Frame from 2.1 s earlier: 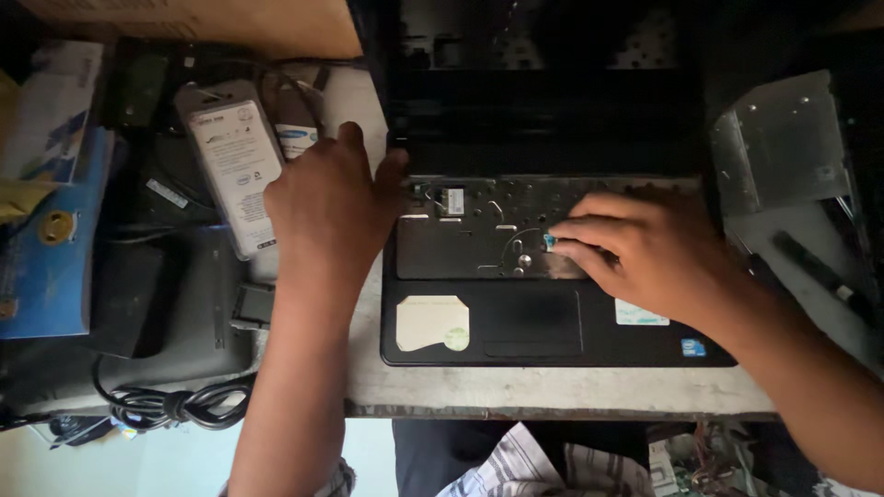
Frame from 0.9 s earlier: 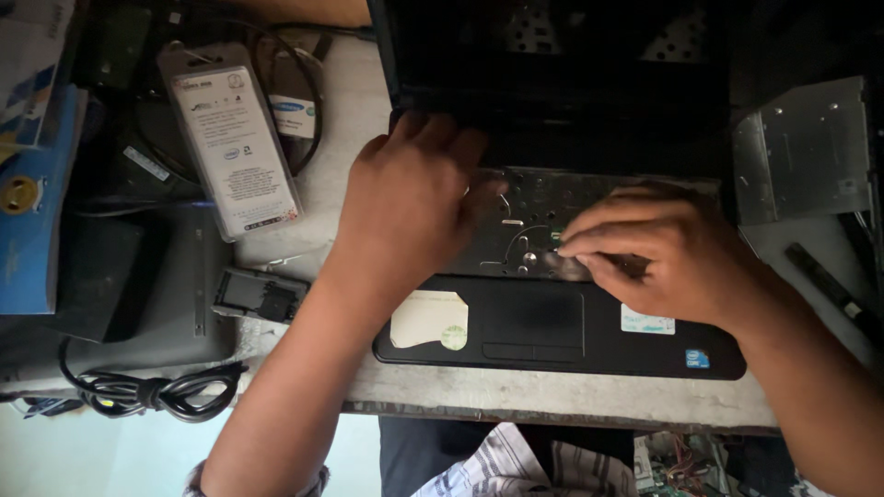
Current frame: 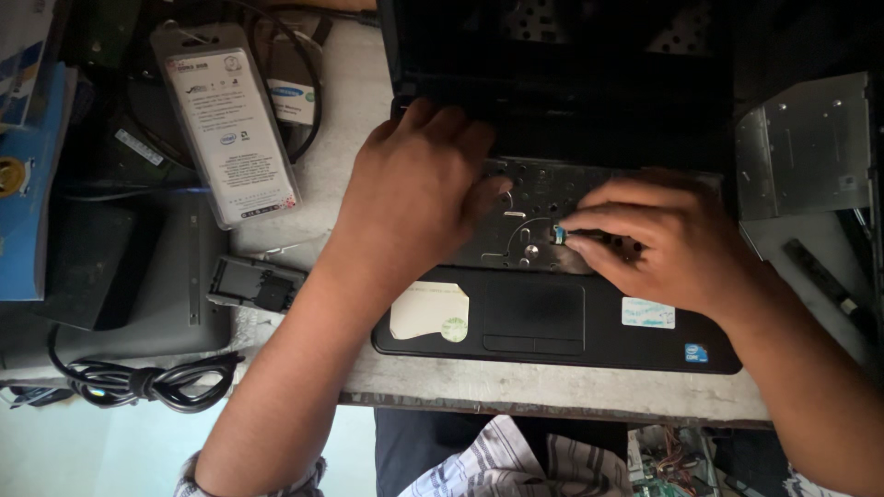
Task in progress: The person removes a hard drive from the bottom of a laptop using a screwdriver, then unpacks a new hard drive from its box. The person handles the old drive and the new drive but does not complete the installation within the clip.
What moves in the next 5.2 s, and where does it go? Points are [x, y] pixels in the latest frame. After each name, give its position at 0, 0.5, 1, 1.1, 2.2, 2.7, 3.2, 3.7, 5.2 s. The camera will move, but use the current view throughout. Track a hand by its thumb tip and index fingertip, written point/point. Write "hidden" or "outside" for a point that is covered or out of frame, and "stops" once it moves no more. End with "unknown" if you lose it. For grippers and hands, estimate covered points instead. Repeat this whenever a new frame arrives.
left hand: [501, 185]/[477, 148] [499, 186]/[476, 148] [497, 188]/[475, 149] [498, 188]/[475, 153] [496, 189]/[476, 154] [498, 189]/[477, 155] [500, 197]/[481, 154] [523, 239]/[546, 196] [531, 257]/[556, 233]

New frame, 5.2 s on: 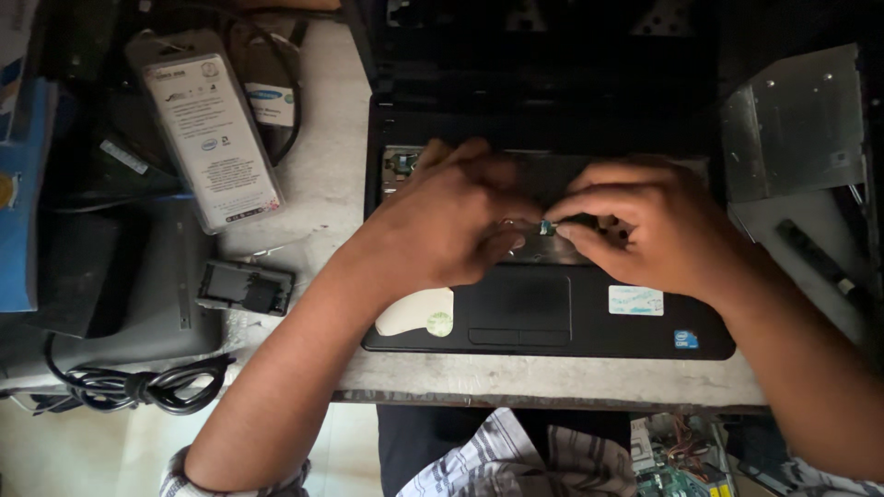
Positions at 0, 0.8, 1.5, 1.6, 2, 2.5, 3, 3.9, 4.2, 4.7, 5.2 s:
left hand: [512, 250]/[536, 225] [507, 267]/[531, 241] [518, 271]/[534, 233] [520, 271]/[540, 230] [514, 270]/[538, 226] [527, 277]/[545, 231] [525, 283]/[544, 227] [496, 229]/[513, 199] [494, 229]/[509, 193] [490, 232]/[507, 195] [494, 234]/[516, 201]

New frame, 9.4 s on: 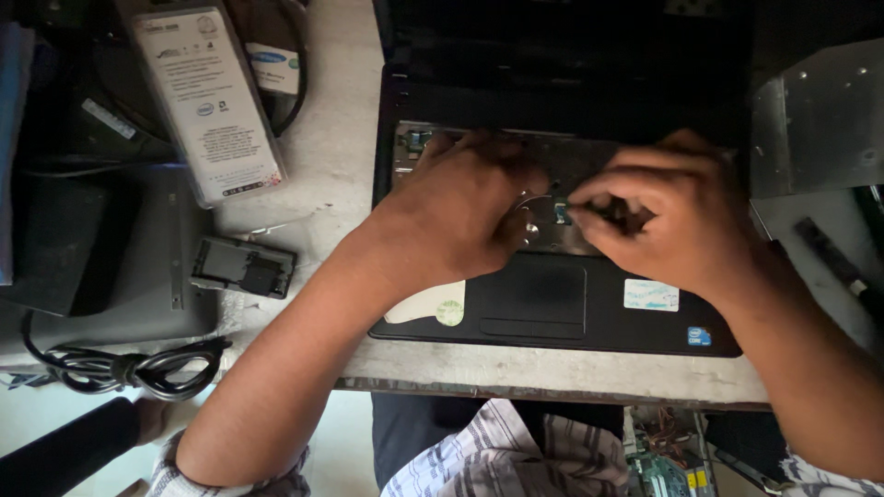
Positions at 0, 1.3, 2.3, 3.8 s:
left hand: [514, 229]/[536, 195] [514, 224]/[539, 193] [520, 200]/[533, 173] [549, 218]/[553, 198]
right hand: [572, 218]/[583, 206] [569, 229]/[579, 214] [707, 213]/[716, 189] [579, 222]/[583, 203]

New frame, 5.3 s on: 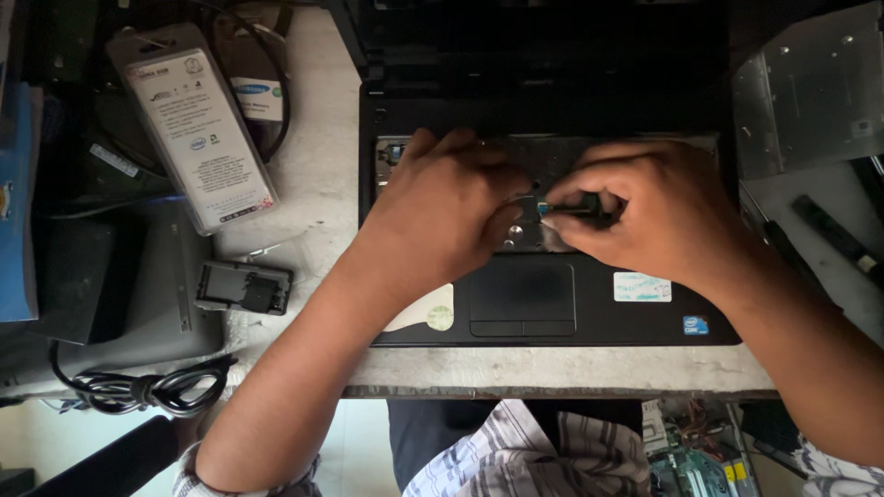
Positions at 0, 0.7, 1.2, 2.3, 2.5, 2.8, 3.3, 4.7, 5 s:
left hand: [508, 212]/[522, 190] [510, 216]/[526, 188] [503, 214]/[519, 190] [442, 165]/[437, 115] [443, 168]/[438, 124] [440, 170]/[434, 129] [442, 175]/[437, 132] [443, 180]/[439, 141] [440, 172]/[441, 134]
right hand: [551, 228]/[559, 205] [566, 211]/[558, 194] [559, 220]/[550, 186] [558, 206]/[557, 193] [557, 216]/[557, 189] [560, 215]/[551, 194] [552, 218]/[545, 195] [555, 205]/[548, 194] [555, 206]/[545, 195]

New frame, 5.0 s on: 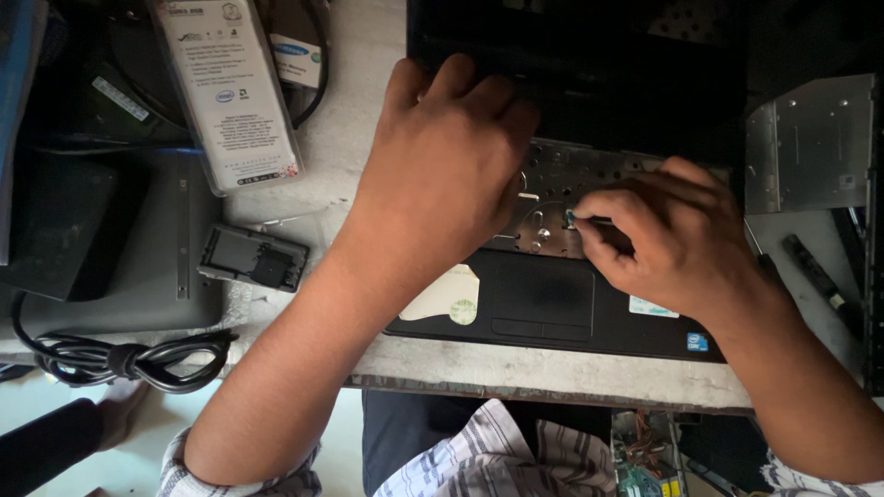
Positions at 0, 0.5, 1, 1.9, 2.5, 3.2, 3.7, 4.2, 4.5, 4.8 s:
left hand: [499, 167]/[512, 128] [501, 169]/[512, 129] [505, 174]/[514, 129] [513, 167]/[517, 132] [518, 161]/[532, 122] [514, 166]/[524, 140] [508, 182]/[529, 141] [518, 187]/[530, 150] [521, 177]/[532, 150] [516, 180]/[532, 145]
right hand: [591, 220]/[590, 207] [587, 220]/[587, 208] [586, 220]/[586, 204] [626, 234]/[613, 222] [647, 219]/[639, 205] [589, 222]/[607, 202] [585, 226]/[601, 211] [580, 231]/[596, 200] [593, 218]/[606, 190] [603, 232]/[617, 199]

